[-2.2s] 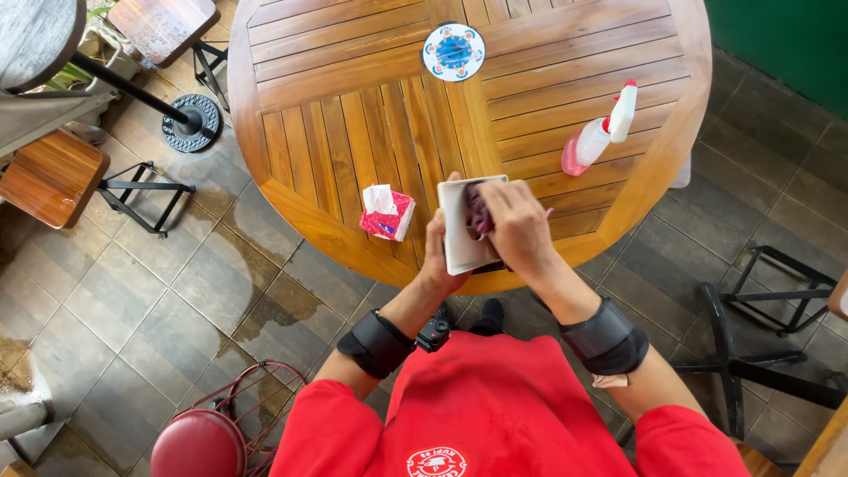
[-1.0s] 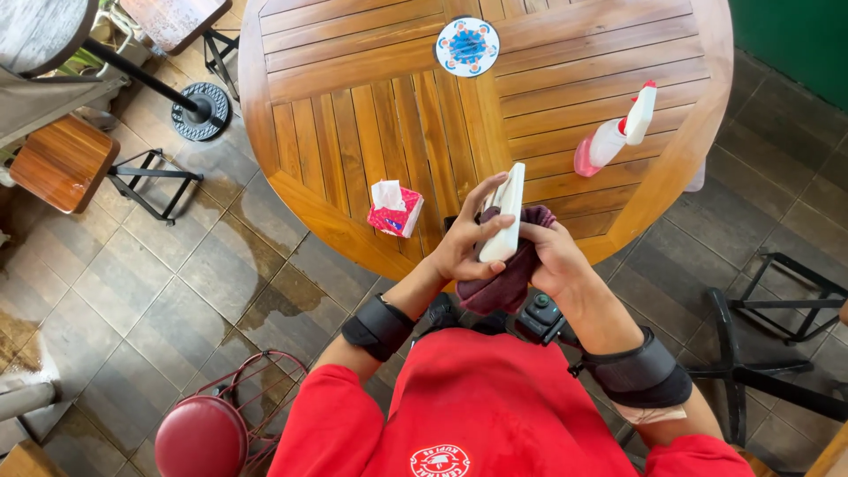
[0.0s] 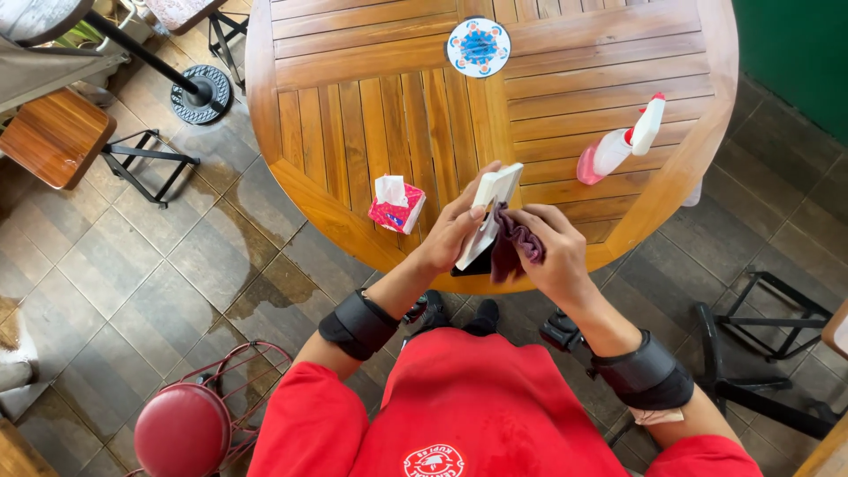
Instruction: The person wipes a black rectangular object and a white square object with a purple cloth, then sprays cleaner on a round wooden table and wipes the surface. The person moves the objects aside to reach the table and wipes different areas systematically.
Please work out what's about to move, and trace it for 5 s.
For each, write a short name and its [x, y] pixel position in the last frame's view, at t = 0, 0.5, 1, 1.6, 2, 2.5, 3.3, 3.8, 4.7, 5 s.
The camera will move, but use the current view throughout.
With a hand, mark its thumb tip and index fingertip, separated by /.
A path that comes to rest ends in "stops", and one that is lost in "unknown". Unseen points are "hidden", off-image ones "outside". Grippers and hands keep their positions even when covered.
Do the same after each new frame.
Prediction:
white square tissue box lid: [488, 215] [495, 210] [500, 205] [508, 214] [523, 237] [590, 255] [593, 252] [577, 243] [503, 211] [497, 179]
purple cloth: [514, 242] [516, 238] [499, 236] [568, 222] [552, 271] [607, 287] [615, 281] [617, 264] [610, 201] [517, 214]
pink tissue pack: [396, 207] [396, 207] [396, 207] [396, 207] [396, 207] [404, 205] [479, 233] [481, 243] [412, 260] [412, 260]
left hand: [480, 210]/[497, 168] [486, 198]/[496, 160] [473, 187]/[517, 203] [441, 182]/[492, 181] [473, 201]/[499, 214] [409, 221]/[371, 184] [457, 247]/[446, 223] [472, 260]/[461, 252] [436, 188]/[478, 160] [460, 176]/[491, 151]
right hand: [517, 238]/[512, 210] [521, 215]/[525, 198] [491, 231]/[487, 202] [559, 199]/[554, 178] [557, 227]/[555, 219] [620, 253]/[623, 251] [622, 253]/[625, 249] [609, 245]/[613, 234] [622, 193]/[621, 179] [480, 259]/[485, 208]

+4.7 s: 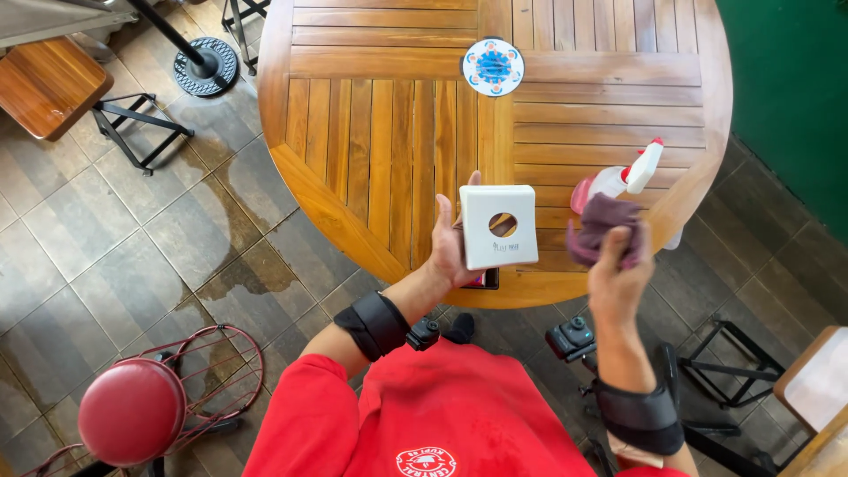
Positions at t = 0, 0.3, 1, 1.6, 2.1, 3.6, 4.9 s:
white square tissue box lid: [500, 227] [498, 195] [497, 175] [503, 169] [495, 148] [452, 253] [466, 253]
purple cloth: [604, 231] [514, 231] [495, 214] [539, 200] [507, 210] [541, 255] [541, 255]
black tissue box base: [488, 280] [488, 280] [488, 280] [488, 280] [488, 280] [488, 280] [456, 269]
left hand: [438, 194]/[482, 174] [463, 186]/[496, 167] [459, 180]/[495, 152] [527, 253]/[531, 181] [453, 177]/[472, 121] [418, 232]/[429, 237] [438, 236]/[438, 235]
right hand: [617, 225]/[616, 211] [472, 270]/[483, 220] [481, 236]/[483, 195] [565, 193]/[542, 152] [489, 238]/[497, 183] [489, 247]/[486, 231] [467, 260]/[472, 255]

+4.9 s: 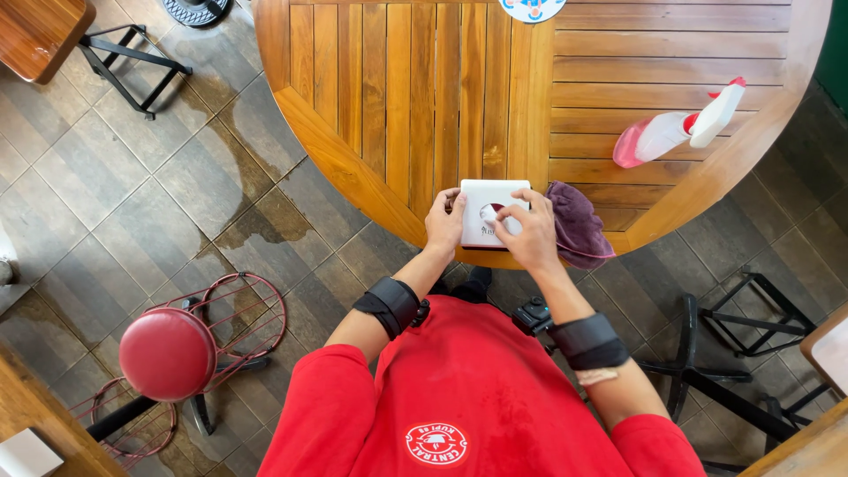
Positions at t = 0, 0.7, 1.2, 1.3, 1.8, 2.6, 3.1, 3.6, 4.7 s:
purple cloth: [578, 223] [578, 223] [578, 223] [578, 223] [578, 223] [569, 213] [605, 229] [657, 308] [650, 286]
spray bottle with pink cleaner: [666, 134] [666, 134] [666, 134] [666, 134] [666, 134] [666, 134] [666, 134] [666, 134] [348, 93]
left hand: [463, 195]/[462, 193] [469, 214]/[462, 191] [471, 214]/[462, 194] [471, 213]/[463, 195] [470, 214]/[461, 203] [471, 219]/[456, 187] [506, 177]/[500, 145] [678, 149]/[687, 64] [388, 48]/[368, 39]
right hand: [496, 225]/[502, 219] [527, 221]/[541, 201] [524, 232]/[534, 215] [525, 230]/[535, 213] [526, 228]/[531, 221] [545, 239]/[561, 220] [647, 228]/[646, 209] [694, 321]/[698, 302] [689, 286]/[689, 275]

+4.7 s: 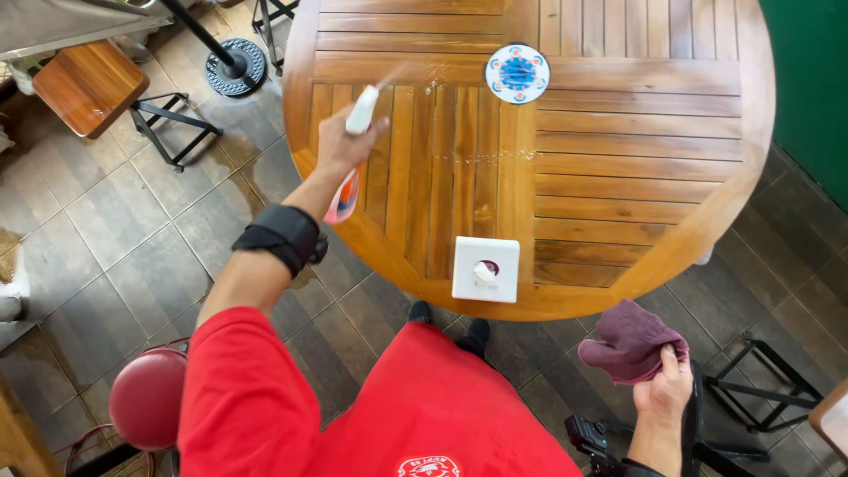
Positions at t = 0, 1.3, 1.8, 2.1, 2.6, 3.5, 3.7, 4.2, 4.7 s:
white square tissue box lid: [485, 270] [485, 270] [522, 242] [603, 196] [630, 222] stops
purple cloth: [632, 342] [521, 332] [516, 282] [586, 246] [612, 267] [515, 282] [521, 278] [538, 190] [533, 91]
black tissue box base: hidden hidden [492, 241] [569, 202] [597, 218] stops
spray bottle with pink cleaner: [351, 156] [345, 233] [353, 264] [360, 265] [368, 264] [262, 292] [252, 297] [255, 281] [244, 276]
left hand: [386, 121]/[370, 114] [382, 240]/[375, 230] [377, 270]/[373, 253] [384, 267]/[380, 249] [394, 265]/[389, 246] [286, 281]/[280, 263] [270, 278]/[263, 263] [269, 256]/[258, 244] [257, 247]/[243, 237]
right hand: [668, 342]/[667, 331] [505, 317]/[525, 287] [501, 272]/[517, 252] [573, 231]/[598, 210] [598, 272]/[666, 233] [490, 290]/[514, 268] [484, 277]/[515, 255] [498, 183]/[533, 165] [494, 77]/[531, 61]

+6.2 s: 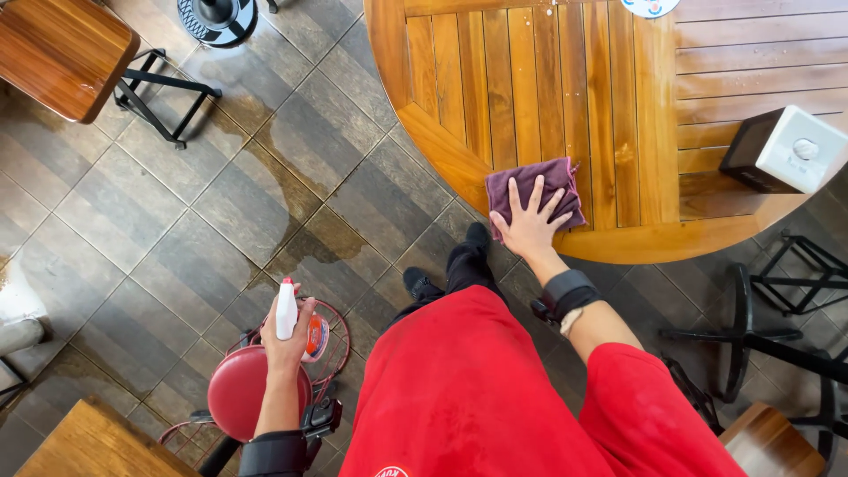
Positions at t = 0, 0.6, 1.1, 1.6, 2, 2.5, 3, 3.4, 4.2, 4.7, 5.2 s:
purple cloth: [534, 197] [573, 89] outside outside [513, 80] [442, 123] [466, 20] outside outside outside outside
spray bottle with pink cleaner: [298, 323] [278, 264] [263, 139] [245, 50] outside outside outside outside outside outside outside
left hand: [311, 302]/[296, 287] [291, 244]/[275, 229] [278, 126]/[263, 111] [265, 42]/[259, 24] outside outside outside outside outside outside outside
right hand: [489, 220]/[508, 183] [528, 78]/[569, 62] outside [521, 1]/outside [467, 81]/[503, 61] [402, 115]/[436, 105] outside outside outside outside outside

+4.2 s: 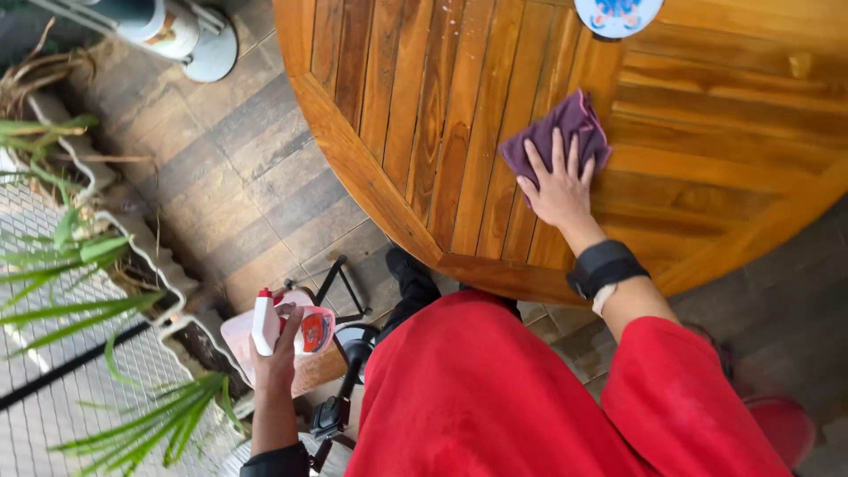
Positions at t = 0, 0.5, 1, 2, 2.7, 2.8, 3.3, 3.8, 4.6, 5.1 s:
purple cloth: [555, 143] [557, 267] [491, 182] outside [421, 208] [407, 205] [386, 115] [531, 36] outside [330, 76]
spray bottle with pink cleaner: [288, 327] [219, 330] [205, 273] [107, 119] outside outside outside outside outside outside
left hand: [299, 311]/[283, 293] [230, 313]/[216, 293] [214, 255]/[202, 236] [124, 104]/[111, 80] [0, 7]/outside outside outside outside outside outside
right hand: [519, 181]/[527, 143] [512, 278]/[538, 250] [447, 189]/[468, 159] outside [383, 194]/[421, 185] [368, 184]/[410, 179] [348, 91]/[388, 81] outside/[549, 4] outside [311, 47]/[348, 57]

